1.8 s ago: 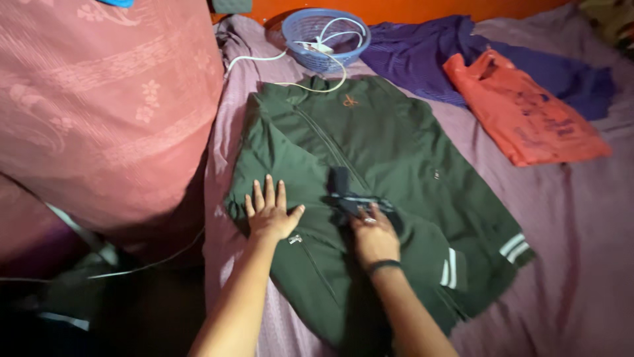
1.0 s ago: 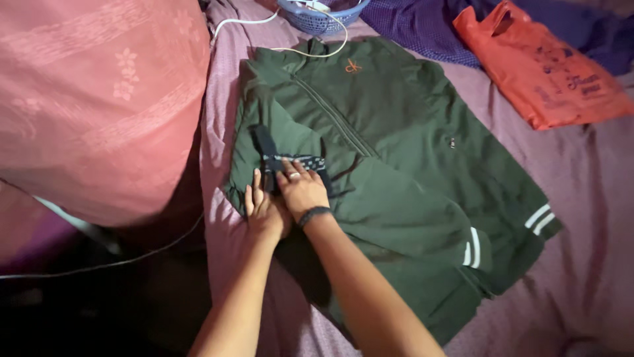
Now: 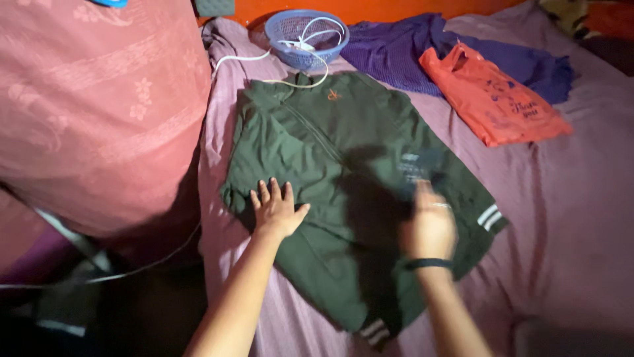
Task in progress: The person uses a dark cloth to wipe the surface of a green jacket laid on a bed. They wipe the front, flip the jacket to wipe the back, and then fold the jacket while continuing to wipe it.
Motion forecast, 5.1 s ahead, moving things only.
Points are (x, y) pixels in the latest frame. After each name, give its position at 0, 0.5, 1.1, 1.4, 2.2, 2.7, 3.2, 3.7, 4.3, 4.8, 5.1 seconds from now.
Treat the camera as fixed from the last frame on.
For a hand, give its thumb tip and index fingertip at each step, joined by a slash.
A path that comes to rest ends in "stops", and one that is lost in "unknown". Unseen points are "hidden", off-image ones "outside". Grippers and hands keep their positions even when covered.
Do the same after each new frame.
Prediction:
green zip jacket: (355, 193) (355, 193) (354, 195) (355, 195) (345, 184) stops
dark patterned cloth: (420, 171) (375, 204) (443, 222) (435, 205) (343, 245) (319, 242) (265, 167) (263, 145) (278, 109) (284, 154) (323, 199)
left hand: (301, 207)/(283, 184) (299, 203)/(285, 178) (390, 251)/(393, 235) (236, 161)/(232, 157) (288, 225)/(264, 216) (289, 213)/(276, 191) (251, 162)/(239, 144) (250, 151)/(243, 128) (245, 128)/(234, 104) (263, 161)/(254, 140) (302, 206)/(303, 185)
right hand: (413, 221)/(421, 183) (382, 226)/(376, 212) (450, 244)/(449, 226) (430, 220)/(438, 207) (340, 273)/(350, 247) (312, 277)/(296, 238) (259, 185)/(254, 158) (263, 156)/(260, 129) (266, 127)/(272, 100) (266, 168)/(280, 145) (304, 210)/(323, 186)

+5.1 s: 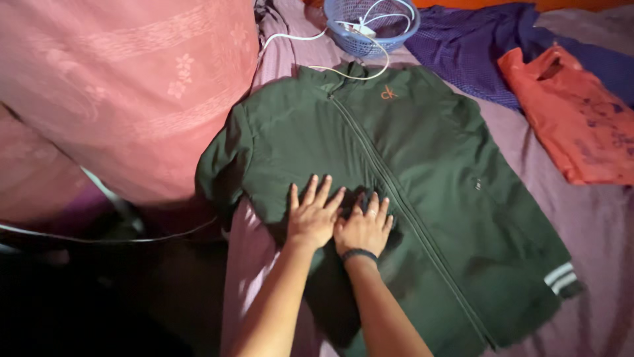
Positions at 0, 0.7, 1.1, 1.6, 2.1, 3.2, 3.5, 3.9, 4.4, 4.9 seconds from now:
dark patterned cloth: (363, 206) (418, 246) (377, 159) (413, 86) (461, 127) (488, 244) (428, 244) (352, 258) (323, 181) (319, 144)
left hand: (339, 211)/(342, 187) (397, 260)/(397, 232) (359, 171)/(357, 147) (355, 96)/(356, 73) (376, 108)/(367, 89) (434, 248)/(437, 224) (368, 233)/(362, 201) (325, 219)/(322, 196) (297, 167)/(290, 143) (295, 168)/(291, 143)
right hand: (340, 216)/(364, 192) (408, 268)/(406, 232) (363, 172)/(366, 144) (394, 96)/(398, 76) (431, 122)/(443, 104) (473, 253)/(489, 242) (418, 269)/(424, 238) (348, 289)/(331, 255) (305, 207)/(307, 172) (298, 162)/(310, 129)

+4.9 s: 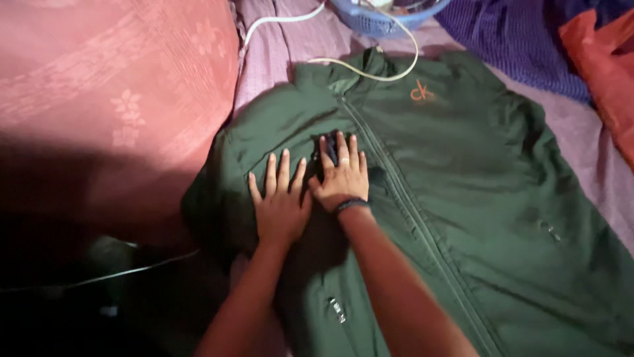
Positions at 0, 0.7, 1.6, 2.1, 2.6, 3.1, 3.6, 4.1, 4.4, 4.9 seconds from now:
green zip jacket: (411, 213) (411, 213) (411, 213) (411, 213) (412, 229) (399, 242) stops
dark patterned cloth: (337, 154) (379, 284) outside outside (362, 346) (441, 275) (539, 231) (569, 208) (471, 202) (508, 121)
left hand: (309, 190)/(302, 160) (348, 272)/(343, 239) outside (360, 344)/(339, 295) (329, 289)/(306, 267) (323, 300)/(291, 264) (393, 319)/(372, 268) (398, 273)/(375, 231) (413, 215)/(394, 181) (419, 146)/(410, 117)
right hand: (311, 179)/(324, 135) (366, 324)/(353, 275) outside outside/(395, 352) outside/(371, 339) (468, 305)/(463, 269) (552, 249)/(566, 216) (578, 216)/(595, 210) (456, 217)/(473, 196) (511, 94)/(505, 103)

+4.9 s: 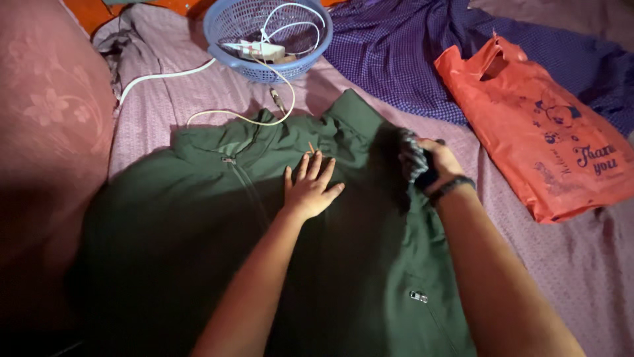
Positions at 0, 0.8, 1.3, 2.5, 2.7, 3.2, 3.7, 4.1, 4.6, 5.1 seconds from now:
green zip jacket: (282, 243) (308, 269) (289, 273) (308, 295) (316, 273) (309, 283) (338, 300) (337, 289) stops
dark patterned cloth: (416, 161) (377, 211) (343, 292) (294, 308) (353, 259) (432, 155) (314, 307) (341, 285) (364, 171) (328, 309)
left hand: (342, 189)/(332, 160) (337, 213)/(306, 172) (365, 210)/(351, 204) (134, 274)/(185, 241) (101, 345)/(146, 319) outside/(263, 300) outside/(283, 293) (327, 308)/(300, 270) (327, 302)/(306, 266) outside/(318, 334)
right hand: (414, 136)/(410, 144) (375, 179)/(371, 183) (332, 278)/(336, 240) (285, 284)/(266, 264) (344, 225)/(357, 225) (453, 142)/(450, 143) (311, 351)/(312, 301) (317, 339)/(305, 297) (341, 208)/(348, 175) (342, 352)/(331, 309)

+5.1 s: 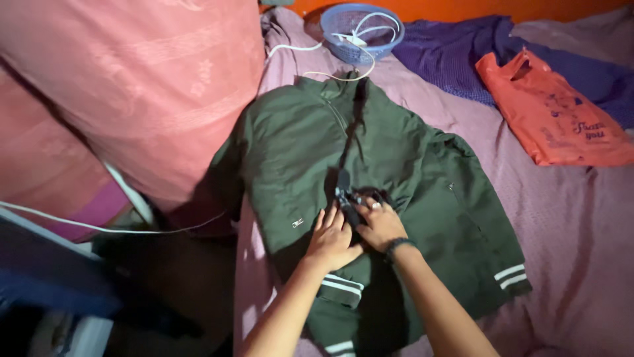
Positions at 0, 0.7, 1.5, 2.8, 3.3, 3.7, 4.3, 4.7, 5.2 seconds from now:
dark patterned cloth: (355, 201) (355, 263) (513, 204) (392, 193) (493, 76) (353, 243) (444, 207) (340, 265) (454, 209)
left hand: (363, 246)/(347, 214) (328, 262)/(324, 243) (324, 269)/(325, 249) (331, 245)/(333, 228) (332, 247)/(327, 239) (321, 249)/(323, 231) (330, 278)/(325, 248) (318, 282)/(322, 266) (332, 281)/(325, 250)
right hand: (361, 228)/(356, 204) (358, 292)/(351, 267) (441, 249)/(450, 233) (400, 159)/(401, 153) (495, 99)/(507, 77) (357, 265)/(351, 238) (447, 247)/(454, 237) (356, 293)/(353, 269) (428, 239)/(452, 216)

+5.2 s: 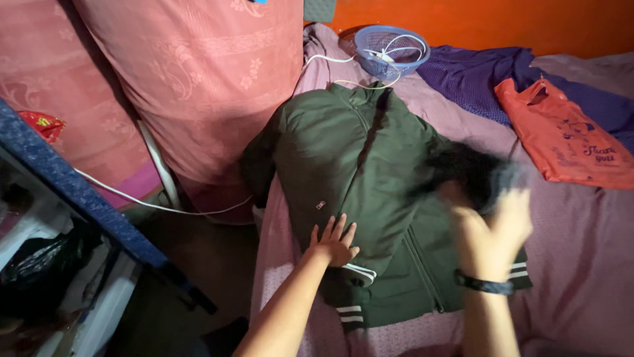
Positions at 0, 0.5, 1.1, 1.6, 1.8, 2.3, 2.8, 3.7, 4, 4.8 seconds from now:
green zip jacket: (381, 203) (381, 203) (381, 203) (381, 203) (381, 203) (381, 203) (356, 154) (396, 101) (385, 94) (364, 3)
dark patterned cloth: (480, 177) (485, 167) (385, 212) (387, 228) (396, 206) (381, 138) (399, 151) (504, 88) (470, 85) (515, 11)
left hand: (359, 248)/(353, 223) (364, 249)/(358, 223) (361, 250)/(354, 223) (345, 222)/(337, 211) (349, 214)/(345, 207) (327, 152)/(329, 142) (306, 122)/(297, 107) (300, 27)/(298, 16) outside outside
right hand: (456, 201)/(479, 183) (458, 211)/(469, 194) (396, 232)/(396, 224) (385, 246)/(384, 224) (391, 218)/(399, 213) (355, 146)/(372, 131) (396, 141)/(396, 137) (491, 40)/(501, 35) (459, 20)/(475, 2) outside

